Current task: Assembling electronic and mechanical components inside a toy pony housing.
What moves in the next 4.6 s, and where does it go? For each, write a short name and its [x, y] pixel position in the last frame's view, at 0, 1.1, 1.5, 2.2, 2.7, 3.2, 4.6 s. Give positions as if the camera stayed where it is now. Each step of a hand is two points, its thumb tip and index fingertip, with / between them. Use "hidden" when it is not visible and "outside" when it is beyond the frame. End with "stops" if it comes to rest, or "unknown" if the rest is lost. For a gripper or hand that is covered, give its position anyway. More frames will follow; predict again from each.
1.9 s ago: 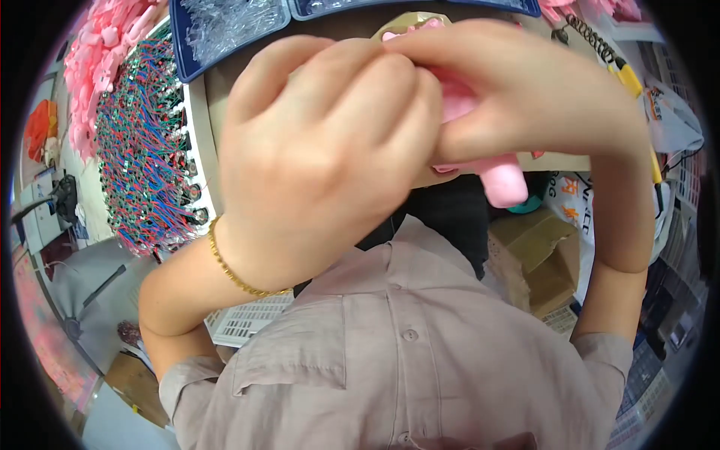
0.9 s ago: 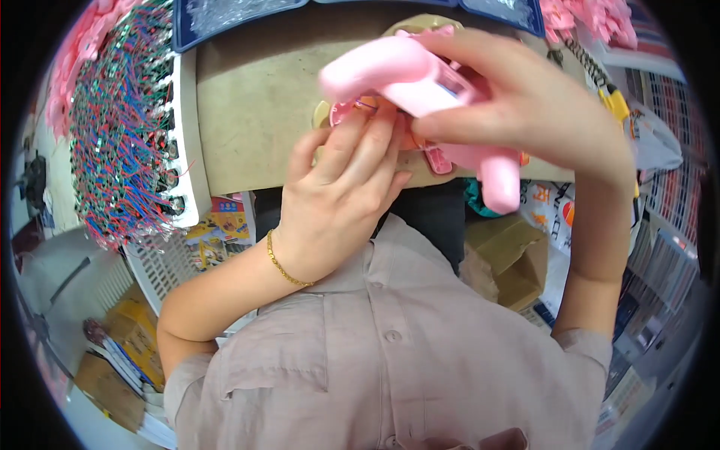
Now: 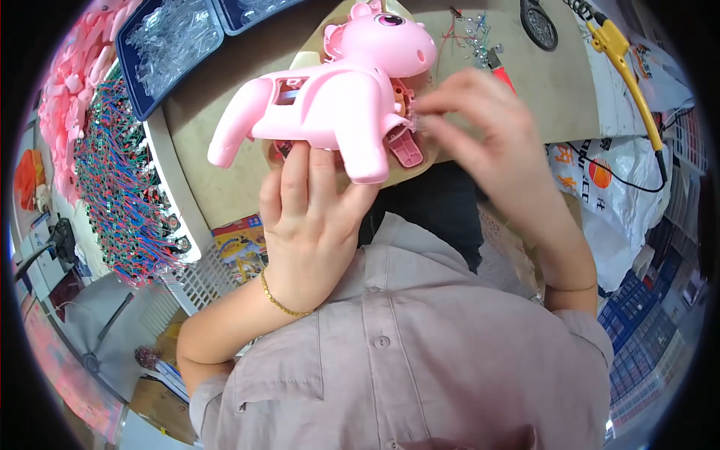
pink pony shell half with screw holes: [332, 99] [352, 75] [371, 59] [344, 114] [349, 113] [352, 91] [368, 93]
left hand: [347, 185]/[372, 144] [359, 185]/[371, 141] [355, 180]/[389, 128] [297, 219]/[295, 185] [303, 192]/[290, 156] [351, 162]/[339, 49] [368, 156]/[360, 77]
right hand: [431, 125]/[427, 108] [360, 108]/[328, 34] [375, 93]/[354, 27] [397, 131]/[311, 92] [405, 137]/[320, 92] [399, 102]/[407, 54] [318, 4]/outside

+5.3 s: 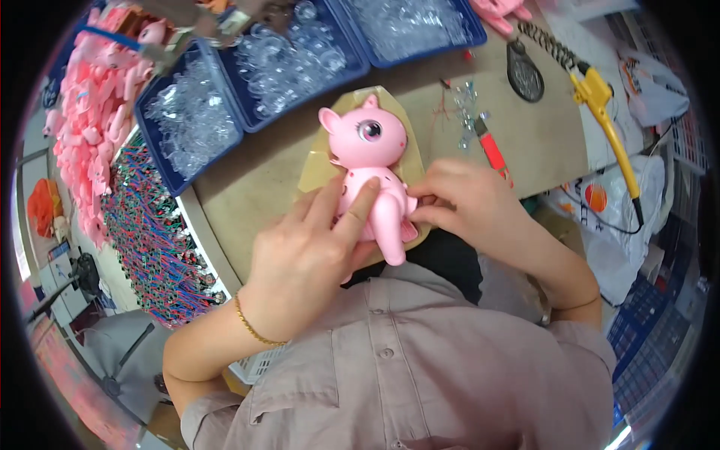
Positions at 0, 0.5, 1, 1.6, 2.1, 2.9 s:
pink pony shell half with screw holes: [369, 191] [375, 182] [364, 177] [386, 182] [379, 177] [383, 186]
pneumatic screwdriver with blue feed tube: [208, 17] [208, 17] outside outside [549, 17] hidden
left hand: [372, 246]/[369, 185] [374, 234]/[376, 173] [401, 205]/[370, 146] [400, 205]/[369, 149] [362, 195]/[365, 141] [362, 183]/[367, 140]
right hand: [417, 211]/[413, 190] outside unknown

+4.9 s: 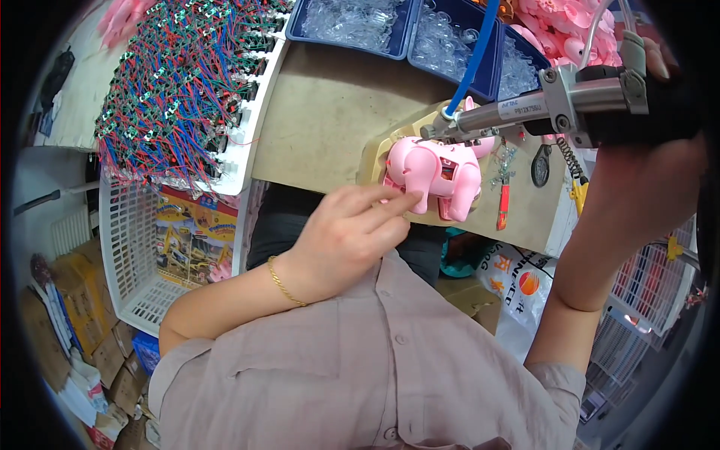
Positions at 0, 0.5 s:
pink pony shell half with screw holes: [441, 166] [390, 174]
left hand: [393, 228]/[398, 221] [377, 255]/[376, 256]

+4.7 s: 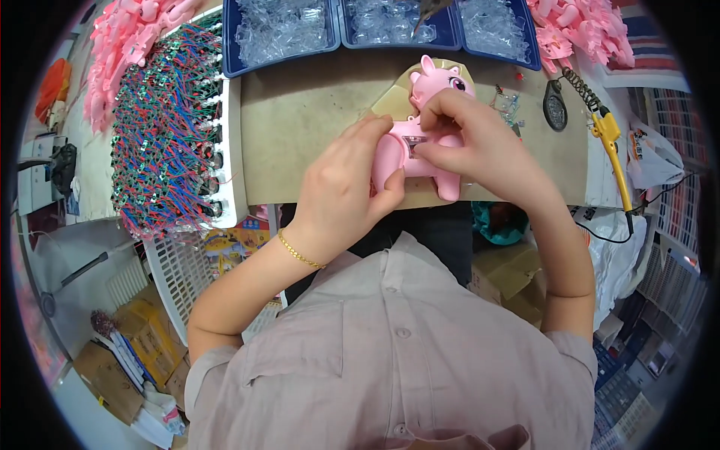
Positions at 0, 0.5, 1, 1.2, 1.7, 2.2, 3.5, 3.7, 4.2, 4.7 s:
red utility knife: [519, 157] [518, 157] [552, 150] [534, 145] [448, 188] [423, 171] [516, 153] [515, 147] [519, 152] [519, 152]
left hand: [394, 172]/[387, 124] [391, 177]/[392, 124] [392, 182]/[381, 123] [396, 184]/[380, 124] [389, 165]/[386, 130] [389, 175]/[386, 125] [384, 173]/[383, 130] [392, 180]/[405, 156] [394, 179]/[407, 135] [399, 174]/[406, 133]
right hand: [427, 154]/[430, 129] [518, 143]/[520, 132] [544, 150]/[548, 155] [534, 148]/[537, 142] [450, 208]/[455, 164] [435, 220]/[429, 163] [512, 167]/[518, 136] [522, 155]/[529, 134] [429, 190]/[425, 144] [423, 169]/[424, 134]

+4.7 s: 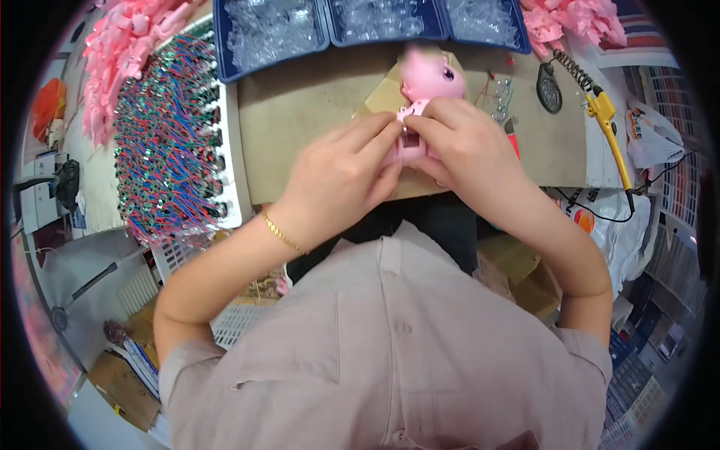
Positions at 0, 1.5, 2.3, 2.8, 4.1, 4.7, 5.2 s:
pink pony shell half with screw holes: [416, 124] [415, 129] [421, 127] [423, 104] [405, 115] stops
small clear plastic insert: [407, 133] [413, 133] [413, 133] hidden [385, 131] [369, 142] [421, 145]
left hand: [393, 164]/[397, 124] [406, 153]/[397, 123] [407, 156]/[398, 125] [386, 162]/[399, 136] [359, 122]/[380, 124] [351, 165]/[340, 156] [393, 128]/[408, 153]
right hand: [416, 158]/[415, 123] [449, 123]/[442, 108] [499, 124]/[505, 108] [436, 149]/[435, 136] [388, 143]/[391, 124] [377, 139]/[373, 129] [431, 133]/[424, 132]

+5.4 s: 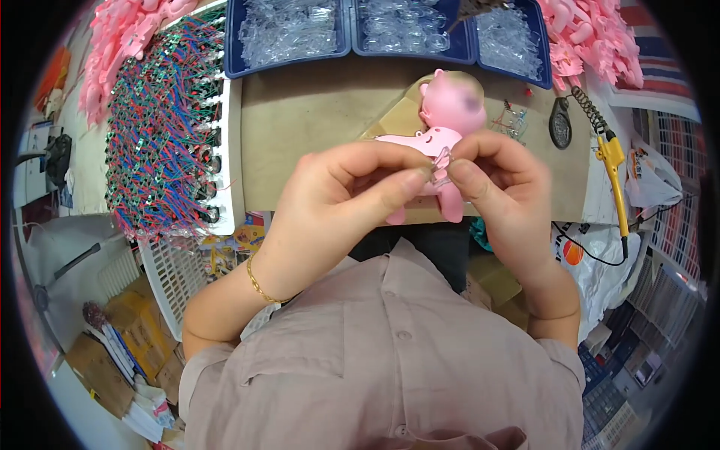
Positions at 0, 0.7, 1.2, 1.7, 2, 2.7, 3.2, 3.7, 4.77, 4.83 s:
pink pony shell half with screw holes: [430, 144] [430, 144] [430, 144] [436, 151] [432, 146] [377, 142] [332, 149] [367, 173] [349, 260] [334, 251]
pink pony shell half with orange gearbox: [374, 202] [374, 202] [374, 202] [374, 187] [373, 177] [372, 152] [336, 154] [369, 179] [321, 216] [312, 210]
small clear plastic insert: [440, 169] [385, 183] [430, 165] [428, 160] hidden hidden hidden hidden hidden hidden
left hand: [412, 175]/[420, 169] [377, 199]/[384, 192] [302, 136]/[299, 118] [401, 189]/[419, 152] [398, 200]/[420, 150] [325, 169]/[381, 144] [352, 206]/[340, 141] [391, 265]/[357, 155] [270, 222]/[368, 201] [251, 226]/[337, 207]
right hand: [449, 168]/[444, 160] [389, 181]/[388, 180] [448, 164]/[450, 160] [437, 206]/[442, 171] [444, 178]/[444, 160] [527, 48]/[516, 33] [374, 179]/[378, 170] [367, 252]/[369, 137] [448, 348]/[405, 79] [443, 364]/[380, 95]

